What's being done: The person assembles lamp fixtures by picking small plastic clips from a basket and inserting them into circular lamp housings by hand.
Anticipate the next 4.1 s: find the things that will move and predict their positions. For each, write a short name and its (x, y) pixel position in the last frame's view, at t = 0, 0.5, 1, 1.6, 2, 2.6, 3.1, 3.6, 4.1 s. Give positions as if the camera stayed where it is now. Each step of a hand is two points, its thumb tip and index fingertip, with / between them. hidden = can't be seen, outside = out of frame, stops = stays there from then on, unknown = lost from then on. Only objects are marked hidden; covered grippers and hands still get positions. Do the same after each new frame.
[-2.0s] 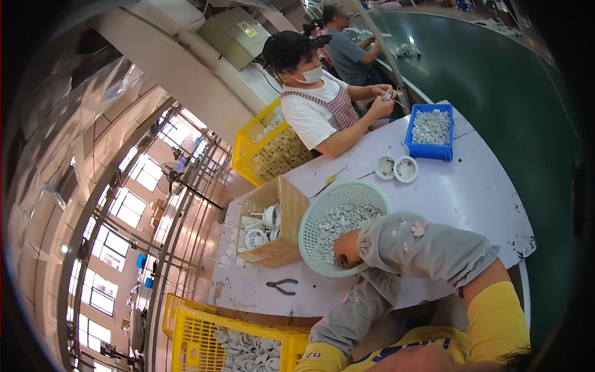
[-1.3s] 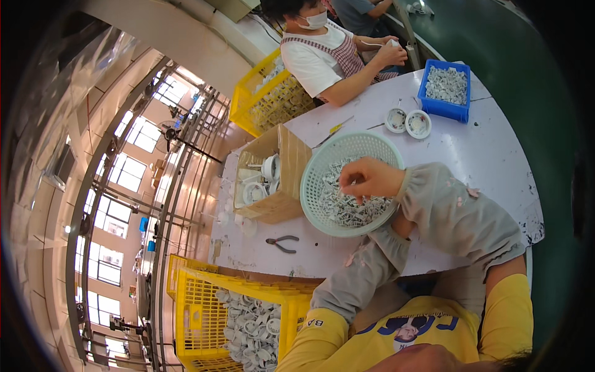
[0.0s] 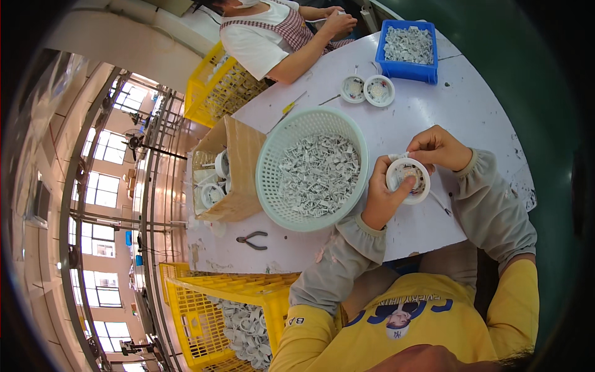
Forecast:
round white lamp housing: (407, 180) (407, 181) (411, 186) (412, 188) (412, 186) (409, 186) (394, 177) (395, 180) (388, 171)
thin white stick tool: (441, 203) (438, 198) (441, 201) (444, 191) hidden hidden hidden hidden hidden
left hand: (412, 179)/(400, 160) (411, 178)/(402, 162) (414, 183)/(406, 174) (416, 184)/(408, 181) (412, 182)/(407, 179) (393, 169)/(399, 179) (367, 163)/(394, 163) (375, 165)/(399, 151) (363, 159)/(386, 154)
right hand: (413, 157)/(411, 162) (413, 162)/(411, 165) (416, 169)/(411, 171) (419, 176)/(416, 177) (417, 181)/(418, 177) (411, 178)/(413, 178) (406, 161)/(391, 153) (405, 176)/(401, 162) (411, 175)/(399, 160)

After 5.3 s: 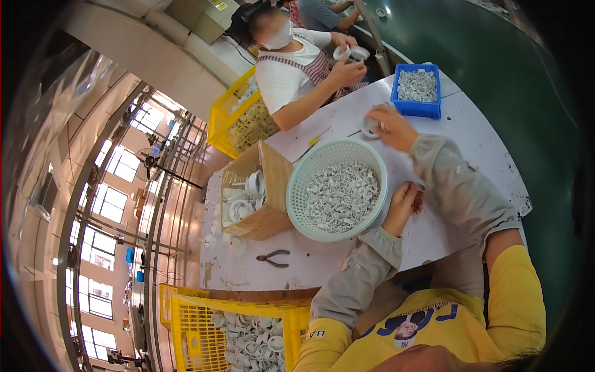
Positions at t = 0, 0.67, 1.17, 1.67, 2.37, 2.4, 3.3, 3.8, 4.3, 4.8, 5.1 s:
round white lamp housing: hidden (407, 163) (415, 171) hidden hidden hidden (418, 197) (416, 196) (417, 198) stops
round white lamp housing: (371, 126) (381, 135) stops
small white plastic clip: hidden hidden hidden hidden (346, 188) (348, 186) (408, 172) (427, 165) (418, 176) hidden hidden
left hand: (412, 187)/(419, 190) (408, 186)/(403, 178) (406, 181)/(408, 179) (420, 197)/(417, 180) (428, 199)/(427, 182) (425, 199)/(426, 183) (411, 192)/(413, 184) (413, 188)/(412, 190) (414, 189)/(413, 186) (416, 193)/(415, 187) (416, 194)/(415, 189)
right hand: (374, 133)/(364, 120) (420, 164)/(409, 150) (426, 184)/(420, 173) (368, 205)/(356, 196) (351, 205)/(345, 205) (353, 202)/(347, 201) (414, 181)/(408, 169) (429, 172)/(430, 164) (424, 179)/(421, 175) (424, 184)/(420, 181) (424, 184)/(421, 182)

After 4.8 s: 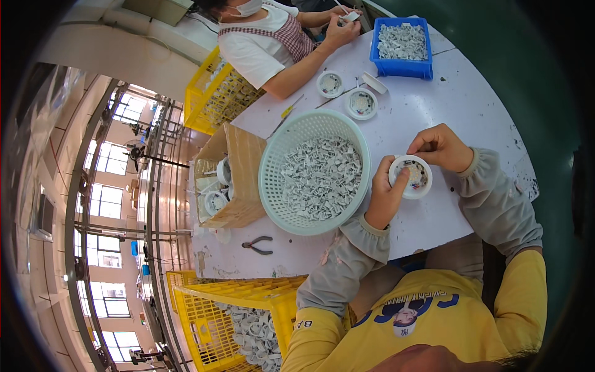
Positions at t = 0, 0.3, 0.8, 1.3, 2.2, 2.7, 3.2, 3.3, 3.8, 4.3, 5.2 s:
round white lamp housing: (410, 177) (411, 179) (410, 182) (411, 179) (410, 181) (410, 181) (412, 182) (411, 180) (399, 180) (400, 168) (396, 168)
small white plastic clip: hidden hidden hidden (405, 158) hidden hidden (403, 160) (408, 156) (424, 140) (400, 139) (400, 139)
thin white stick tool: hidden hidden hidden hidden hidden hidden hidden hidden (427, 171) (406, 138) (393, 136)
left hand: (407, 170)/(406, 163) (407, 172)/(405, 166) (407, 174)/(406, 169) (407, 173)/(405, 167) (406, 173)/(405, 166) (408, 173)/(406, 167) (408, 174)/(407, 168) (407, 173)/(405, 170) (397, 170)/(397, 168) (394, 162)/(392, 160) (396, 164)/(396, 158)
right hand: (416, 160)/(411, 157) (416, 161)/(412, 158) (415, 166)/(408, 160) (416, 160)/(413, 162) (415, 161)/(412, 169) (415, 160)/(416, 170) (415, 163)/(416, 172) (415, 162)/(417, 170) (424, 145)/(426, 145) (422, 174)/(420, 153) (416, 181)/(406, 158)

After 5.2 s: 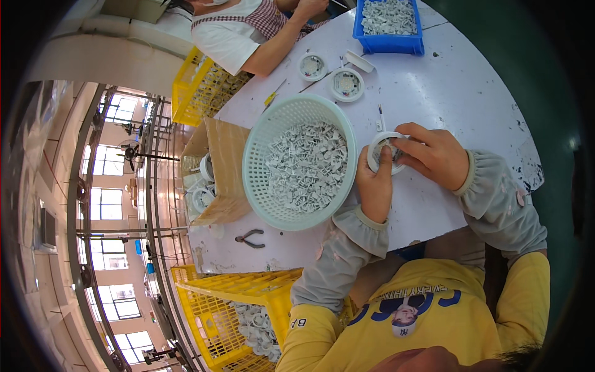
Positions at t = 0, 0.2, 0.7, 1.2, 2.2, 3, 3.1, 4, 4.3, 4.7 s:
round white lamp housing: (388, 153) (385, 152) (384, 153) (416, 177) (404, 166) (405, 169) (405, 169) (404, 172) (406, 171) (410, 175)
small white plastic clip: (380, 126) (380, 126) (380, 126) (380, 126) (404, 136) hidden hidden (390, 146) (393, 146) hidden
thin white stick tool: (382, 118) (382, 118) (382, 118) (415, 115) (431, 138) hidden hidden hidden hidden hidden
left hand: (387, 149)/(387, 142) (381, 146)/(384, 142) (382, 149)/(384, 145) (413, 176)/(411, 168) (398, 159)/(399, 160) (403, 161)/(404, 161) (404, 160)/(405, 161) (403, 163)/(399, 155) (402, 162)/(398, 155) (402, 165)/(402, 162)
right hand: (410, 167)/(399, 142) (408, 172)/(395, 141) (406, 175)/(395, 144) (411, 121)/(402, 110) (416, 143)/(413, 134) (415, 150)/(410, 144) (414, 150)/(410, 145) (416, 151)/(405, 145) (415, 167)/(411, 160) (415, 167)/(416, 162)

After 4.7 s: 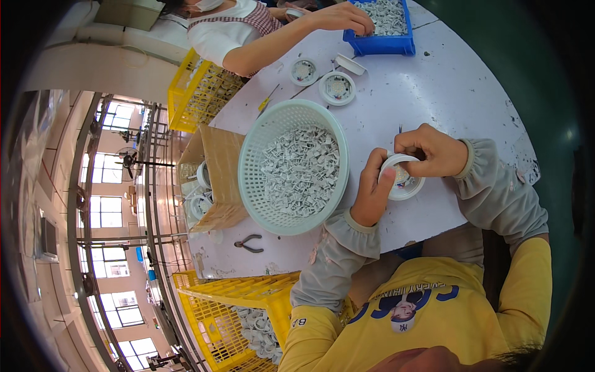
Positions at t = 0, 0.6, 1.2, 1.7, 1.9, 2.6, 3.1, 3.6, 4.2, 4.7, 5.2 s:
round white lamp housing: (403, 177) (404, 181) (403, 177) (404, 176) (402, 176) (401, 175) (399, 174) (400, 176) (383, 161) (383, 180) (380, 174)
left hand: (394, 166)/(394, 163) (389, 164)/(391, 171) (387, 161)/(392, 168) (389, 162)/(392, 168) (390, 161)/(392, 166) (383, 158)/(389, 168) (380, 155)/(389, 166) (382, 158)/(388, 169) (359, 156)/(380, 150) (358, 158)/(387, 159) (358, 152)/(386, 155)
right hand: (408, 169)/(409, 164) (409, 173)/(414, 171) (405, 170)/(409, 170) (405, 169)/(412, 165) (405, 168)/(411, 164) (404, 167)/(407, 169) (401, 166)/(405, 167) (400, 168)/(405, 170) (401, 153)/(398, 146) (400, 170)/(383, 156) (397, 174)/(387, 156)

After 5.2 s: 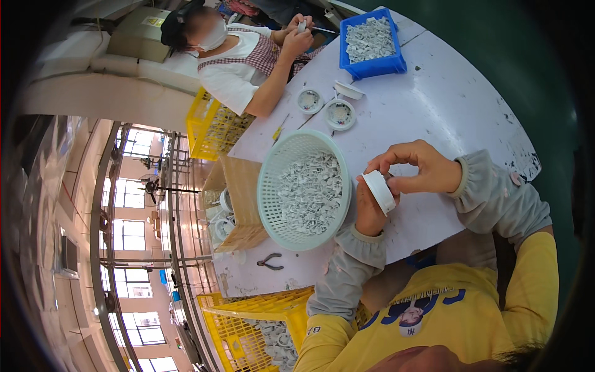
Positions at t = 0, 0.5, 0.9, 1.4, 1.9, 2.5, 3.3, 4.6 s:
round white lamp housing: (379, 192) (381, 187) (370, 128) (239, 351) hidden hidden hidden hidden
round white lamp housing: (339, 114) (339, 114) (339, 114) (339, 114) (339, 114) (339, 114) (406, 185) (402, 181)
round white lamp housing: (310, 101) (310, 101) (310, 101) (310, 101) (310, 102) (354, 136) (361, 155) (361, 155)
left hand: (359, 174)/(387, 173) (355, 173)/(386, 170) (360, 168)/(393, 157) (401, 165)/(410, 167) (396, 168)/(404, 171) (405, 174)/(411, 174) (410, 183)/(392, 155) (407, 179)/(400, 160)
right hand: (392, 190)/(383, 175) (395, 193)/(393, 176) (405, 144)/(407, 153) (240, 348)/(224, 338) (314, 98)/(297, 86) (363, 123)/(354, 117) (390, 185)/(394, 168) (335, 192)/(325, 192)

